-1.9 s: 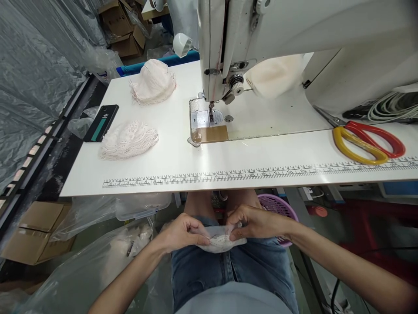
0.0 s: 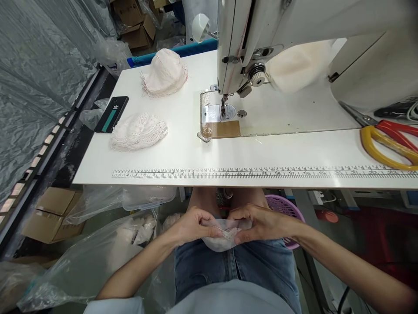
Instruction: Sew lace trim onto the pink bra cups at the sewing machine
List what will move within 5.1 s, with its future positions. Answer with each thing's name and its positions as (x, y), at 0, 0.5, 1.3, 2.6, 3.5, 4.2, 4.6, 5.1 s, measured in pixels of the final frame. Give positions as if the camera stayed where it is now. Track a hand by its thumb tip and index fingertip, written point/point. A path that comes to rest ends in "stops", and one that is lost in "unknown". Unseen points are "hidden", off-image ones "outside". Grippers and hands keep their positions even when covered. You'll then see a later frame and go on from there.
pale pink lace bra cup: (225, 235) (225, 235) (228, 230) (231, 235) (225, 227) (223, 222) (227, 226) (231, 225)
left hand: (226, 235)/(221, 235) (225, 238)/(222, 234) (224, 236)/(221, 227) (235, 235)/(233, 238) (224, 222)/(222, 226) (214, 214)/(213, 195) (222, 233)/(224, 222) (228, 235)/(227, 233)
right hand: (234, 241)/(231, 239) (232, 239)/(237, 238) (232, 231)/(238, 236) (236, 240)/(244, 243) (234, 220)/(232, 221) (228, 215)/(229, 220) (235, 226)/(235, 230) (239, 223)/(240, 227)

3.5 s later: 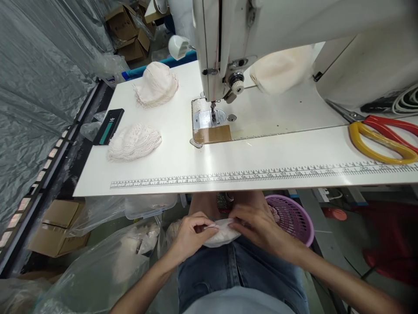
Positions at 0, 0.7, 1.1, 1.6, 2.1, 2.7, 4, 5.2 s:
pale pink lace bra cup: (222, 233) (219, 228) (224, 231) (228, 230) (227, 234) (227, 235) (230, 236) (223, 243)
left hand: (221, 227)/(219, 231) (210, 220)/(209, 201) (219, 239)/(221, 228) (225, 241)/(224, 238) (223, 235)/(221, 240) (224, 238)/(225, 241) (216, 241)/(221, 240) (220, 254)/(220, 247)
right hand: (230, 225)/(229, 225) (224, 220)/(226, 225) (230, 231)/(232, 235) (235, 228)/(237, 231) (227, 238)/(229, 237) (229, 238)/(233, 235) (236, 229)/(242, 230) (221, 244)/(225, 243)

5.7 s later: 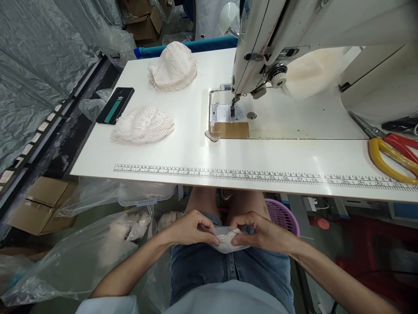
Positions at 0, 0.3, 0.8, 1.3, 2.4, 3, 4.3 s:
pale pink lace bra cup: (227, 239) (229, 239) (228, 237) (227, 240) (229, 238) (236, 244) (240, 246)
left hand: (221, 244)/(218, 243) (229, 251)/(226, 243) (230, 242)/(220, 243) (230, 243)/(220, 246) (235, 250)/(229, 239) (243, 245)/(233, 245) (248, 247)/(240, 246)
right hand: (230, 242)/(232, 243) (228, 238)/(232, 241) (229, 239)/(232, 239) (231, 239)/(234, 244) (227, 238)/(235, 244) (237, 244)/(243, 246) (243, 243)/(244, 247)

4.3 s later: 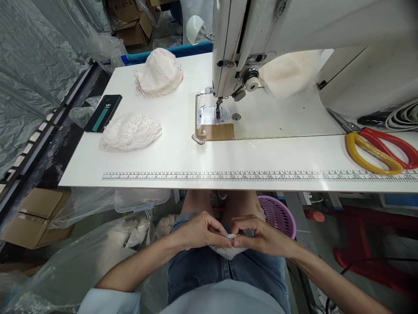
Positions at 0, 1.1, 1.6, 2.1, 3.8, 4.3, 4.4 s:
pale pink lace bra cup: (229, 246) hidden (245, 237) (236, 242) stops
scissors with red and yellow handles: (364, 141) (364, 141) (354, 148) (283, 248) hidden (272, 249) (272, 250)
right hand: (231, 243)/(234, 246) (396, 176)/(379, 191) (363, 158)/(365, 146) (283, 265)/(270, 230) unknown

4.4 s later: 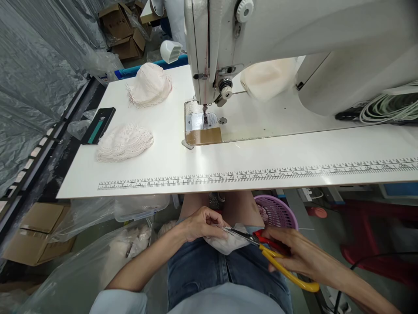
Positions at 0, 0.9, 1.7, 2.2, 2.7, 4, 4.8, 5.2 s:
pale pink lace bra cup: (228, 241) (234, 232) (226, 243) stops
scissors with red and yellow handles: (268, 249) (270, 241) (243, 233) (247, 238) (269, 253) (269, 253) (267, 254) (274, 250)
left hand: (230, 239)/(223, 235) (231, 242)/(233, 242) (231, 243)/(227, 244) (232, 247)/(230, 244) (232, 248)/(228, 247) (231, 243)/(226, 245) (232, 245)/(228, 247) (232, 242)/(226, 244)
right hand: (261, 259)/(269, 252) (258, 252)/(259, 235) (231, 242)/(241, 233) (238, 247)/(242, 234) (264, 260)/(260, 243) (266, 258)/(260, 242) (262, 260)/(261, 246) (268, 258)/(268, 242)

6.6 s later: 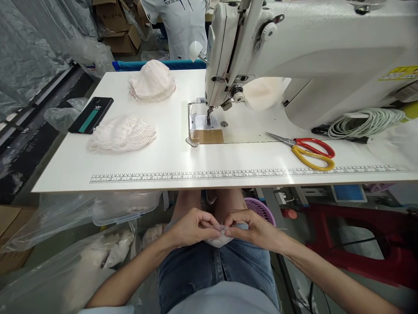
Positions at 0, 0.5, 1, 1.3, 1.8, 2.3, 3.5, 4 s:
pale pink lace bra cup: (221, 236) (221, 237) (220, 238) (222, 238) (221, 242) (211, 236) (154, 79) (137, 67)
left hand: (222, 236)/(222, 236) (218, 238)/(219, 237) (214, 237)/(220, 238) (211, 241)/(214, 242) (209, 235)/(213, 240) (201, 240)/(206, 235) (144, 83)/(145, 77) (124, 114)/(133, 111)
right hand: (225, 231)/(227, 235) (226, 228)/(228, 233) (229, 228)/(232, 235) (233, 227)/(238, 233) (237, 226)/(243, 232) (215, 215)/(227, 224) (156, 59)/(161, 58) unknown

